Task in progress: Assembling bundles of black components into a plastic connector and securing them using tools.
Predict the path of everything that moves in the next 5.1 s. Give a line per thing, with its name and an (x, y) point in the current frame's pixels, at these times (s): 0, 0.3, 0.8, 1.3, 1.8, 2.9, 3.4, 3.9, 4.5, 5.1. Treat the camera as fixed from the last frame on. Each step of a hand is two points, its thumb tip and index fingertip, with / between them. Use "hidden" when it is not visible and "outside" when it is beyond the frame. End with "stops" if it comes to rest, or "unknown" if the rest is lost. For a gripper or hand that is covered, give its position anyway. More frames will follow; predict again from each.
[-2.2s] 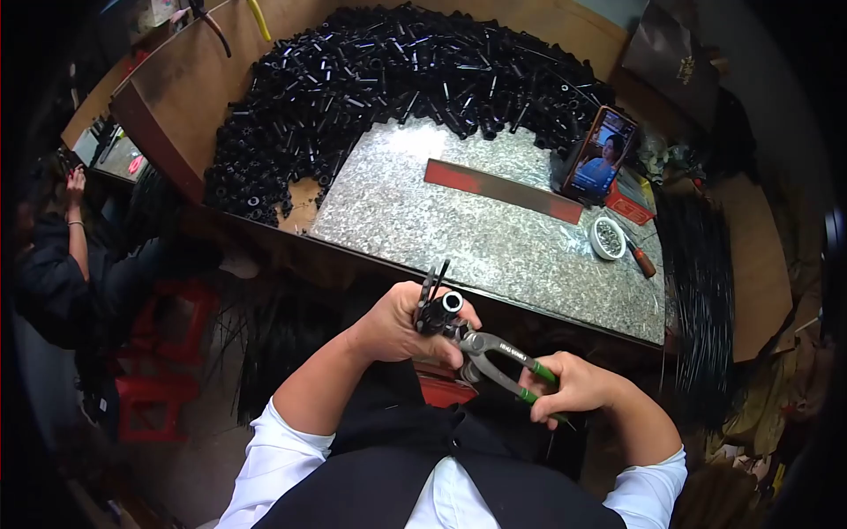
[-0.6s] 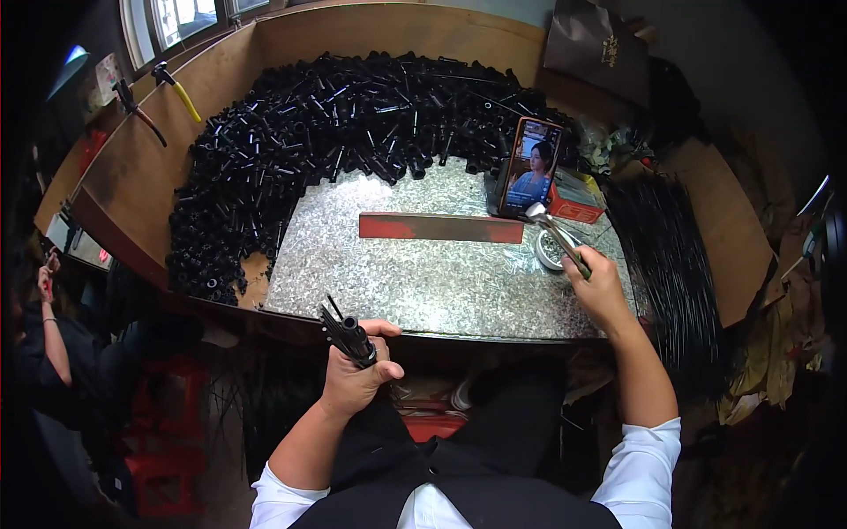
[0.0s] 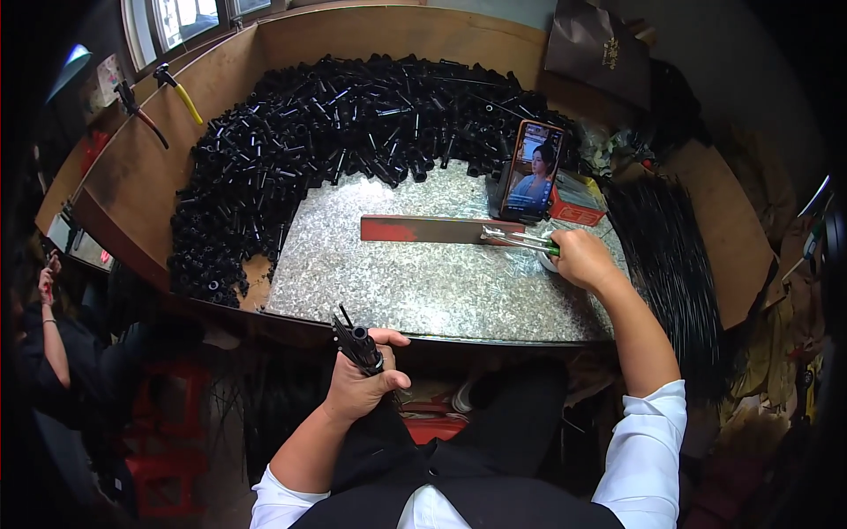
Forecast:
green-handled pincers: (527, 241) (534, 235) (430, 366) (431, 367) (426, 366) (434, 363) (426, 373) (392, 331) (422, 380) (429, 378)
bundle of black umbrella ribs: (359, 350) (358, 349) (371, 356) (363, 360) (364, 359) (364, 361) (354, 359) (343, 360) (352, 357) (366, 356)
left hand: (409, 380)/(400, 341) (409, 377)/(400, 337) (422, 385)/(402, 323) (404, 395)/(396, 327) (405, 397)/(398, 329) (400, 398)/(396, 327) (392, 394)/(389, 323) (373, 405)/(387, 331) (386, 405)/(395, 364) (414, 397)/(403, 360)
right hand: (555, 257)/(559, 251) (554, 251)/(560, 244) (408, 374)/(409, 362) (396, 376)/(402, 367) (394, 373)/(400, 366) (395, 371)/(396, 370) (388, 375)/(392, 368) (397, 386)/(401, 365) (476, 374)/(442, 346) (478, 373)/(446, 343)

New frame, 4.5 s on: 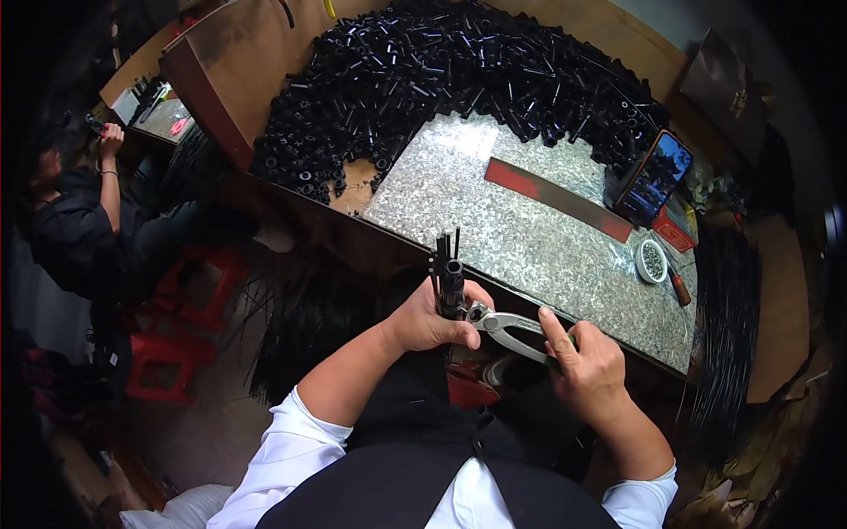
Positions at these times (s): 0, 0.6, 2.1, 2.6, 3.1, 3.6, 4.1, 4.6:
green-handled pincers: (521, 336) (529, 337) (578, 278) (606, 282) stops
bundle of black umbrella ribs: (450, 291) (464, 295) (408, 272) (446, 301) (654, 308) (536, 342) (570, 336) (572, 312)
left hand: (474, 352)/(487, 313) (501, 352)/(498, 311) (449, 270)/(436, 281) (345, 187)/(364, 232) (510, 350)/(512, 348) (596, 268)/(590, 241) (595, 246)/(585, 236) (613, 225)/(613, 222)
right hand: (556, 349)/(544, 309) (560, 349)/(549, 308) (558, 308)/(579, 261) (479, 394)/(483, 330) (543, 357)/(555, 350) (487, 386)/(494, 361) (569, 297)/(564, 289) (580, 267)/(576, 259)

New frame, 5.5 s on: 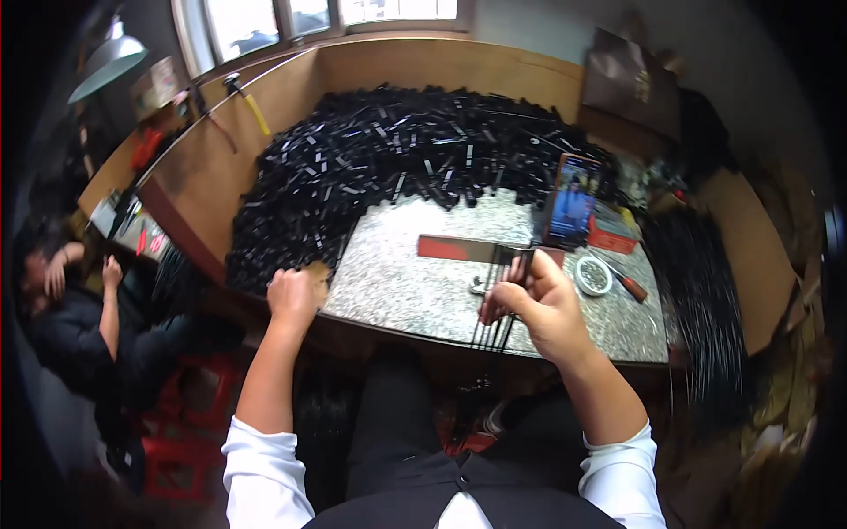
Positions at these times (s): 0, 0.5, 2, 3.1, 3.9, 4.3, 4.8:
bundle of black umbrella ribs: (490, 341) (505, 353) (489, 355) (490, 359) (486, 365) (488, 369) (491, 390)
round black plastic connector: hidden hidden (474, 240) (484, 261) (483, 272) (486, 275) (486, 311)
left hand: (314, 284)/(307, 286) (320, 269)/(313, 264) (465, 250)/(475, 219) (479, 273)/(488, 245) (467, 280)/(484, 256) (475, 284)/(491, 255) (473, 325)/(497, 301)
right hand: (500, 287)/(511, 279) (510, 298)/(517, 287) (489, 300)/(488, 283) (482, 308)/(481, 291) (484, 315)/(469, 310) (491, 318)/(464, 319) (491, 356)/(456, 362)

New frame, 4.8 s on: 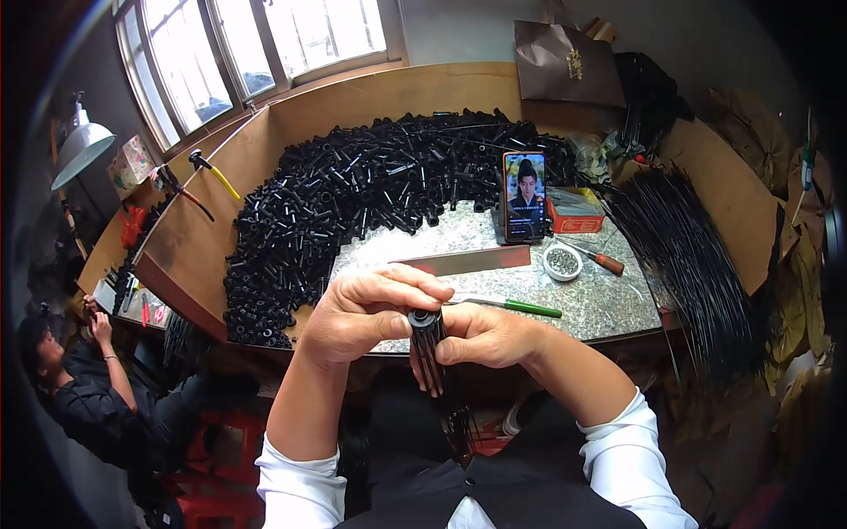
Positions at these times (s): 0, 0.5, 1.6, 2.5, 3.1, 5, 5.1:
green-handled pincers: (504, 305) (504, 305) (504, 305) (479, 308) (483, 289) (487, 413) (485, 412)
bundle of black umbrella ribs: (445, 386) (440, 335) (411, 348) (391, 354) (395, 359) (422, 396) (423, 395)
round black plastic connector: (423, 317) (410, 273) (413, 324) (389, 334) (392, 345) (419, 386) (419, 385)
left hand: (408, 331)/(426, 307) (414, 292)/(400, 251) (421, 335)/(415, 316) (403, 329)/(391, 312) (417, 340)/(405, 344) (455, 418)/(446, 384) (455, 421)/(446, 389)
right hand: (438, 356)/(416, 368) (419, 319)/(414, 310) (420, 350)/(427, 352) (501, 326)/(513, 315) (509, 315)/(522, 314) (520, 452)/(508, 430) (523, 459)/(507, 439)

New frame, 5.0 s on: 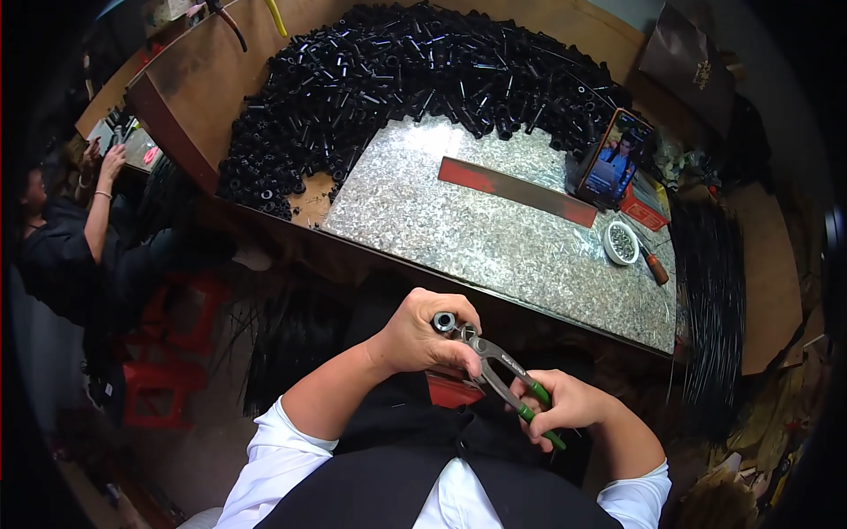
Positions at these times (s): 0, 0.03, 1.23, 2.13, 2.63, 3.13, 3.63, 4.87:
green-handled pincers: (511, 380) (509, 379) (512, 343) (495, 347) (607, 246) (599, 225) (601, 222) (505, 329)
bundle of black umbrella ribs: (443, 335) (444, 334) (450, 326) (435, 328) (424, 325) (431, 335) (439, 331) (441, 336)
round black plastic connector: (443, 321) (444, 320) (450, 313) (433, 315) (423, 315) (431, 326) (439, 322) (441, 325)
left hand: (479, 377)/(472, 327) (477, 380)/(470, 333) (486, 371)/(478, 317) (469, 367)/(469, 306) (464, 359)/(452, 281) (476, 370)/(461, 292) (483, 367)/(465, 285) (487, 370)/(464, 280)
right hand: (522, 431)/(513, 400) (524, 441)/(509, 410) (544, 369)/(534, 320) (501, 380)/(503, 357) (613, 270)/(616, 264) (621, 250)/(624, 248) (595, 247)/(603, 246) (458, 335)/(465, 329)

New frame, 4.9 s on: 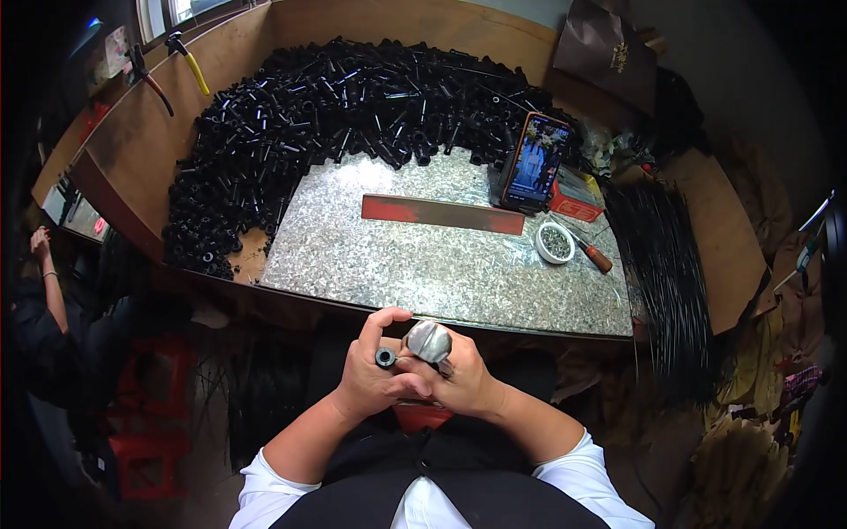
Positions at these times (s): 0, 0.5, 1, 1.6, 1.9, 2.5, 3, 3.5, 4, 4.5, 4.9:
green-handled pincers: (435, 354) (449, 348) (448, 358) (389, 329) (421, 346) (428, 355) (431, 356) (429, 352) (432, 365) (449, 331) (489, 269)
bundle of black umbrella ribs: (386, 368) (384, 370) (378, 369) (362, 361) (342, 349) (358, 352) (358, 350) (354, 347) (364, 353) (331, 339) (181, 352)
round black plastic connector: (385, 357) (383, 359) (375, 359) (359, 352) (338, 340) (354, 343) (354, 340) (350, 337) (361, 344) (319, 328) hidden
left hand: (437, 393)/(400, 311) (424, 398)/(401, 314) (410, 397)/(394, 312) (397, 397)/(380, 306) (376, 380)/(362, 299) (410, 367)/(378, 313) (413, 367)/(379, 313) (403, 368)/(374, 305) (415, 365)/(388, 316) (352, 344)/(333, 286) (52, 375)/(61, 308)
right hand: (403, 365)/(409, 358) (400, 364)/(403, 359) (395, 364)/(399, 357) (379, 365)/(393, 348) (445, 375)/(427, 331) (466, 357)/(441, 320) (475, 365)/(441, 323) (471, 361)/(435, 320) (480, 373)/(439, 342) (471, 363)/(461, 310) (502, 287)/(513, 248)

